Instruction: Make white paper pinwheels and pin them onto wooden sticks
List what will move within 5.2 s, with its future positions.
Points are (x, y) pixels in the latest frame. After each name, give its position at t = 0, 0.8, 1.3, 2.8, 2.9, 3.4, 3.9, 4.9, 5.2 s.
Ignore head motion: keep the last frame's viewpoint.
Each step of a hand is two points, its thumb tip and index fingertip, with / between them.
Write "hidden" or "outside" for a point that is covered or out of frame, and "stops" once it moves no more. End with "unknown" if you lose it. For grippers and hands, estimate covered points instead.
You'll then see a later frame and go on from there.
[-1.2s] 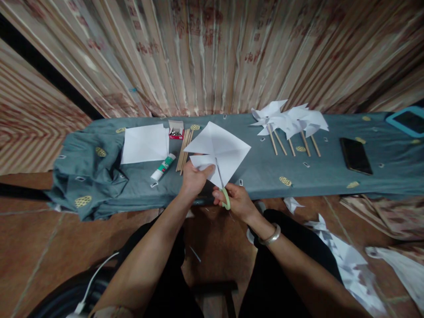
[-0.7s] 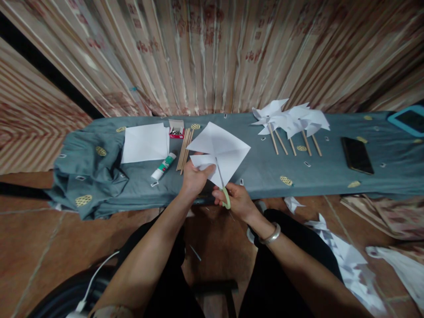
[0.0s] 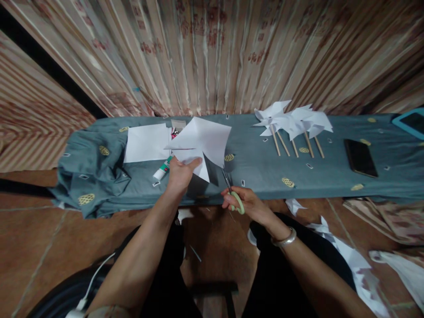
white paper square with diagonal slits: (200, 146) (230, 174) (235, 151) (218, 148) (218, 149) (216, 147) (215, 148) (221, 151) (221, 152)
green-handled scissors: (231, 190) (260, 169) (266, 161) (243, 193) stops
left hand: (203, 157)/(197, 153) (225, 181)/(220, 174) (234, 164)/(232, 163) (206, 148)/(202, 139) (205, 149)/(203, 140) (203, 149)/(201, 139) (203, 149)/(201, 140) (209, 153)/(207, 144) (209, 152)/(206, 144)
right hand: (223, 196)/(222, 200) (246, 178)/(246, 173) (250, 161)/(252, 161) (237, 201)/(230, 203) (236, 202)/(230, 201) (233, 205)/(232, 203) (233, 207)/(232, 203) (233, 205)/(233, 200) (234, 206)/(234, 199)

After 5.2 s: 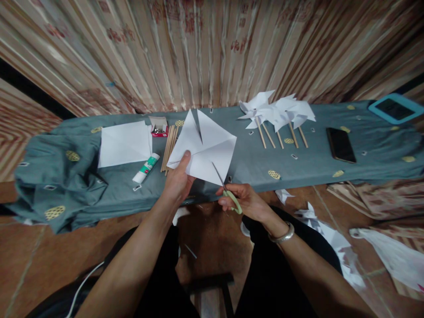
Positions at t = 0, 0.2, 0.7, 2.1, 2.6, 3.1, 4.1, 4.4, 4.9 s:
white paper square with diagonal slits: (203, 149) (205, 150) (207, 153) (209, 154) (205, 154) (198, 158) (205, 152) (192, 148) (174, 144)
green-handled scissors: (225, 189) (225, 189) (226, 188) (226, 188) (225, 190) (260, 165) (237, 158) (231, 161) (215, 198)
left hand: (189, 151)/(187, 142) (191, 153)/(189, 144) (194, 154)/(191, 147) (195, 155)/(191, 147) (191, 155)/(190, 147) (185, 156)/(184, 148) (212, 163)/(207, 151) (192, 156)/(180, 142) (169, 155)/(155, 140)
right hand: (217, 207)/(219, 198) (217, 204)/(218, 198) (217, 204)/(217, 198) (216, 202)/(219, 199) (215, 200)/(216, 200) (247, 172)/(245, 169) (220, 163)/(226, 155) (214, 168)/(219, 162) (206, 211)/(205, 206)

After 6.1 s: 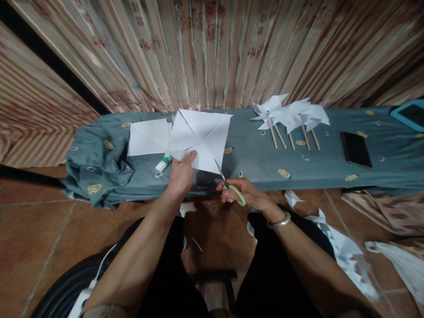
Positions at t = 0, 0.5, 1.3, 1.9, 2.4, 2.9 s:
white paper square with diagonal slits: (200, 140) (199, 139) (203, 143) (203, 143) (209, 148) hidden
left hand: (198, 151)/(191, 139) (197, 151)/(190, 140) (200, 153)/(194, 145) (199, 153)/(193, 143) (205, 156)/(198, 147) unknown

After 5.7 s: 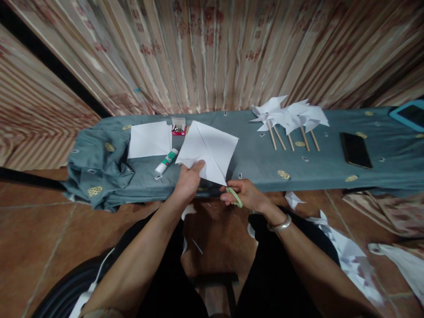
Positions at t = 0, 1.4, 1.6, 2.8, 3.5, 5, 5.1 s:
white paper square with diagonal slits: (207, 152) (221, 162) (217, 162) stops
green-handled scissors: (228, 186) (254, 148) (253, 146) (260, 152) stops
green and white glue stick: (166, 162) (166, 162) (166, 162) (166, 162) (166, 162) (194, 155) (216, 166)
left hand: (205, 159)/(199, 148) (216, 166)/(221, 156) (224, 174)/(232, 169) (228, 175)/(230, 169) (227, 175)/(232, 168) (191, 163)/(192, 162) (213, 175)/(215, 173)
right hand: (219, 201)/(223, 196) (257, 154)/(256, 150) (257, 154)/(258, 152) (232, 156)/(232, 151) (252, 147)/(246, 145) (223, 160)/(221, 155) (217, 170)/(213, 161)

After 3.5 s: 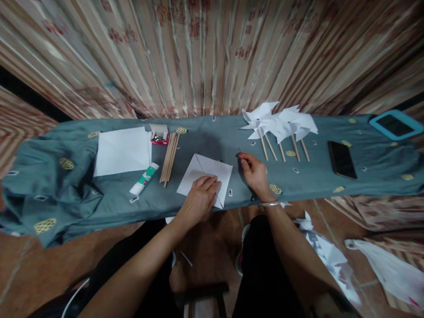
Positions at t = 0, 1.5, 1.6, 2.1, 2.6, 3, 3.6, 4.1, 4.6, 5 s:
green and white glue stick: (144, 179) (177, 176) (204, 191) (230, 169) (218, 172) (216, 176) (214, 173) stops
left hand: (216, 194)/(222, 184) (173, 188)/(175, 183) (199, 203)/(202, 197) (209, 206)/(211, 196) (214, 205)/(214, 201) stops
right hand: (243, 161)/(237, 157) (211, 183)/(208, 174) (204, 198)/(200, 184) (226, 170)/(225, 167) (211, 178)/(211, 171) (209, 182)/(208, 173) (208, 180)/(208, 173) stops

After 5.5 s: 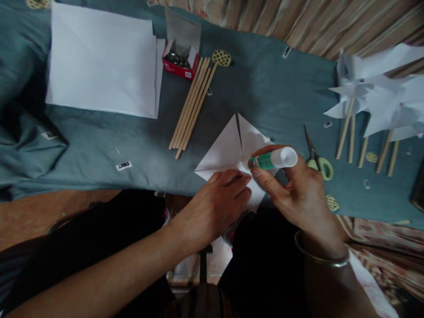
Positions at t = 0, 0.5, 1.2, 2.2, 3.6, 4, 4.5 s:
green and white glue stick: (270, 160) (302, 142) (284, 167) (271, 175) (132, 144) stops
left hand: (249, 204)/(246, 197) (251, 207)/(253, 197) (250, 191)/(249, 168) (249, 194)/(247, 166) (212, 200)/(219, 174) (244, 200)/(248, 195) (248, 199)/(250, 190)
right hand: (256, 169)/(257, 156) (299, 144)/(288, 140) (308, 168)/(287, 162) (292, 186)/(278, 177) (256, 211)/(250, 197) (257, 206)/(257, 192) (258, 189)/(253, 188)

